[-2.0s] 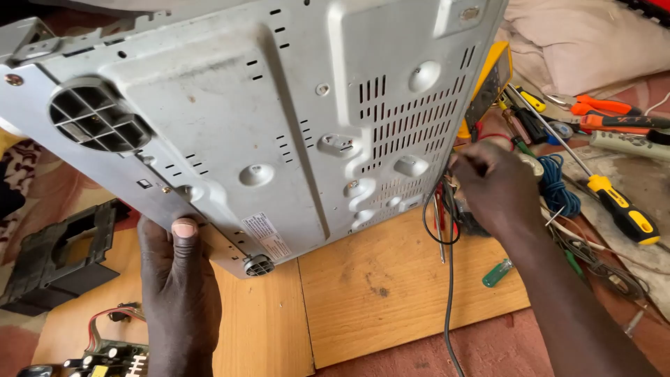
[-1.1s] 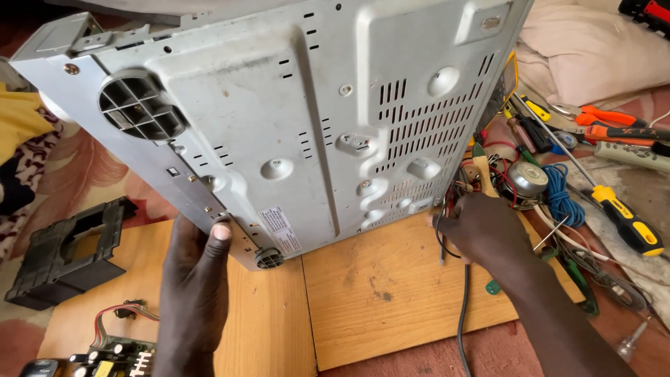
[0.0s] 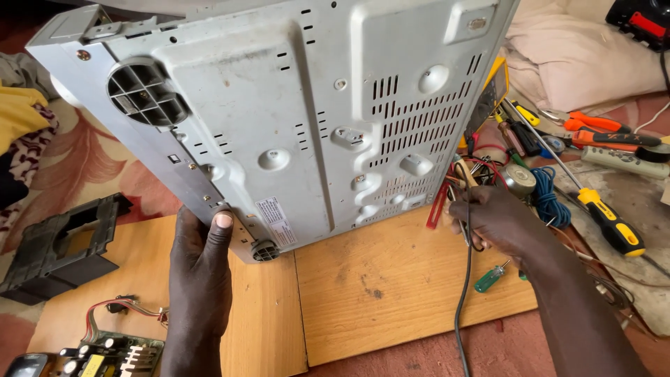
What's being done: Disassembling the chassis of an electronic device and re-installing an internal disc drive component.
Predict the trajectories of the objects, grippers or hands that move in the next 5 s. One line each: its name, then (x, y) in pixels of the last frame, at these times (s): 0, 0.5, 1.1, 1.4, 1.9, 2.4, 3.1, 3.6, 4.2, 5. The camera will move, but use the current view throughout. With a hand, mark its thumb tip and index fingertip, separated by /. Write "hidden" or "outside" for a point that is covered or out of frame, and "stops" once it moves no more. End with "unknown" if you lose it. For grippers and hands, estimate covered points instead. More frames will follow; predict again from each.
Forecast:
red-handled screwdriver: (454, 204) (454, 204) (454, 204) (454, 204) (454, 204) (473, 243) (552, 302) hidden hidden hidden
black power cord: (467, 278) (465, 286) (485, 285) (488, 282) (467, 311) outside stops
small black electrical socket component: (117, 306) (117, 306) (117, 306) (117, 306) (117, 306) (117, 306) (117, 306) (117, 306) (117, 306) (125, 295)
left hand: (223, 214)/(227, 199) (223, 215)/(225, 200) (224, 212)/(228, 203) (225, 213)/(227, 197) (225, 212)/(228, 202) (224, 211)/(227, 207) (227, 218)/(230, 204) (213, 222)/(225, 210) (62, 312)/(76, 303) (108, 302)/(100, 312)
right hand: (452, 206)/(452, 215) (472, 172)/(475, 170) (450, 203)/(453, 230) (473, 210)/(465, 227) (425, 236)/(436, 228) (467, 255)/(470, 249) (539, 183)/(543, 210) (395, 206)/(427, 226) (382, 225)/(403, 241) (378, 234)/(390, 240)

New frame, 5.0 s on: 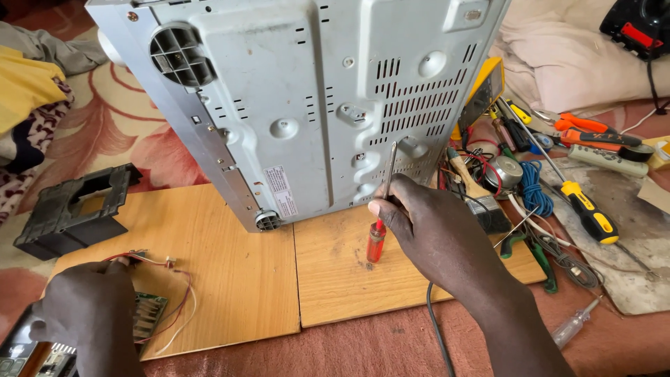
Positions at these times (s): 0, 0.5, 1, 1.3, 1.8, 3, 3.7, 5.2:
red-handled screwdriver: (382, 207) (378, 206) (377, 203) (366, 205) (346, 214) stops
small black electrical socket component: (134, 258) (120, 241) (101, 217) (85, 197) (144, 281) (157, 266) (157, 264) (164, 258)
left hand: (117, 264)/(109, 273) (121, 258)/(112, 269) (77, 246)/(81, 258) (77, 199)/(90, 227) (100, 260)/(103, 249) (122, 276)/(141, 256) (160, 268)/(164, 255) (164, 246)/(159, 265)
right hand: (375, 205)/(385, 212) (374, 205)/(386, 212) (376, 212)/(383, 220) (365, 217)/(374, 217) (352, 225)/(356, 225) (351, 227)/(362, 238) stops

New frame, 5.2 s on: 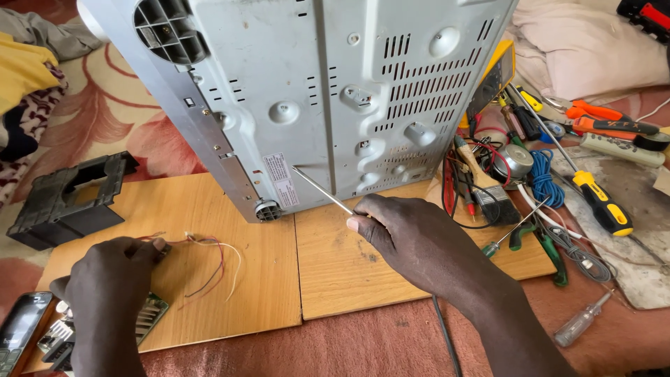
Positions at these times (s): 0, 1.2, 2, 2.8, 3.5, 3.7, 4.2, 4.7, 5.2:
red-handled screwdriver: (345, 208) (343, 211) (343, 211) (341, 212) (341, 212) (341, 213) (311, 234) (294, 283) (295, 289)
left hand: (160, 238)/(155, 257) (145, 266)/(150, 250) (146, 245)/(149, 253) (147, 241)/(137, 256) (129, 252)/(151, 238) (103, 250)/(119, 230) (226, 203)/(222, 190) (227, 212)/(240, 213) (232, 206)/(257, 208)
right hand: (354, 222)/(366, 231) (350, 224)/(363, 236) (349, 225)/(362, 235) (346, 227)/(361, 237) (347, 225)/(361, 238) (348, 225)/(362, 240) (316, 247)/(330, 260) (298, 310)/(293, 269) (302, 301)/(286, 295)

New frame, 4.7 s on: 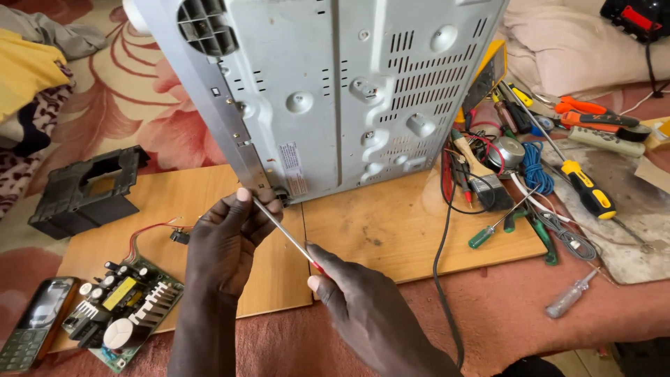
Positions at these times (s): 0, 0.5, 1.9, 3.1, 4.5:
red-handled screwdriver: (309, 258) (309, 263) (291, 278) (275, 276) (272, 277)
left hand: (245, 194)/(256, 195) (251, 188)/(272, 191) (271, 184)/(243, 151) (270, 184)/(244, 154) (271, 185)/(243, 158)
right hand: (315, 280)/(307, 246) (317, 272)/(300, 271) (293, 291)/(283, 274) (289, 277)/(263, 298) (291, 280)/(253, 303)

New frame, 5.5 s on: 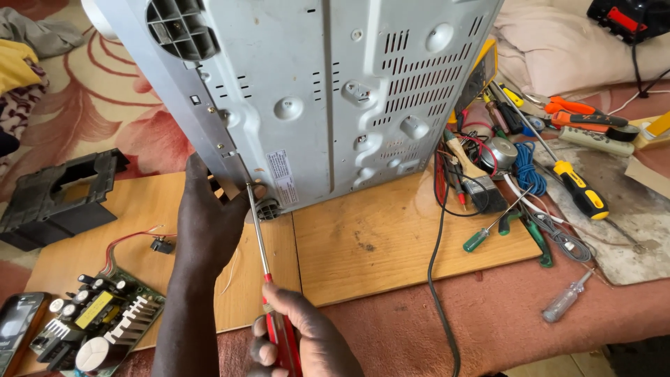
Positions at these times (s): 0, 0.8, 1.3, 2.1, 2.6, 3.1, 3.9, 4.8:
silver metal device chassis: (315, 86) (316, 84) (316, 86) (313, 102) (353, 227) (339, 221) (338, 219) (333, 231)
red-handled screwdriver: (268, 279) (267, 281) (270, 276) (495, 182) hidden hidden (467, 289) (485, 237)
left hand: (259, 189)/(229, 158) (259, 186)/(231, 161) (260, 188)/(229, 159) (257, 192)/(224, 155) (267, 194)/(262, 190) (220, 188)/(250, 193) (222, 184)/(234, 185) (216, 192)/(236, 212)
right hand: (263, 283)/(260, 331) (278, 275)/(252, 308) (279, 277)/(251, 310) (489, 181)/(462, 175) (474, 237)/(448, 230) (442, 247)/(423, 247) (455, 236)/(457, 230) (471, 209)/(453, 212)

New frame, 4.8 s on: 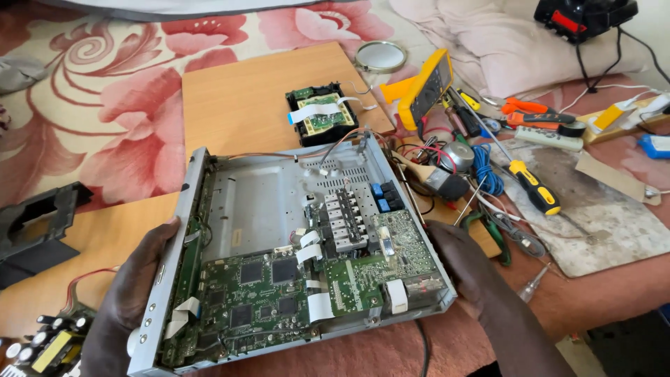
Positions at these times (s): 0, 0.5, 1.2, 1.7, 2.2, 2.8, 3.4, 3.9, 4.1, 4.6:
silver metal device chassis: (298, 251) (294, 253) (315, 258) (327, 265) (330, 267) (330, 262) stops
red-handled screwdriver: (445, 246) (452, 216) (495, 259) (417, 211) (412, 205) (476, 175) (452, 204) (440, 194) (439, 192) (444, 198)
left hand: (177, 222)/(199, 241) (173, 221)/(193, 230) (186, 232)/(211, 244) (189, 233)/(175, 291) (152, 257)/(158, 302) (192, 227)/(194, 258) (197, 219)/(198, 243) (205, 216)/(207, 242) (206, 214)/(204, 247) (213, 211)/(208, 243)
right hand: (426, 221)/(415, 223) (443, 217)/(438, 221) (487, 265)/(497, 287) (403, 215)/(400, 200) (397, 207)/(396, 201) (479, 183)/(464, 192) (443, 206)/(453, 213) (446, 196)/(449, 200) (446, 194)/(448, 195) (445, 193)/(448, 192)

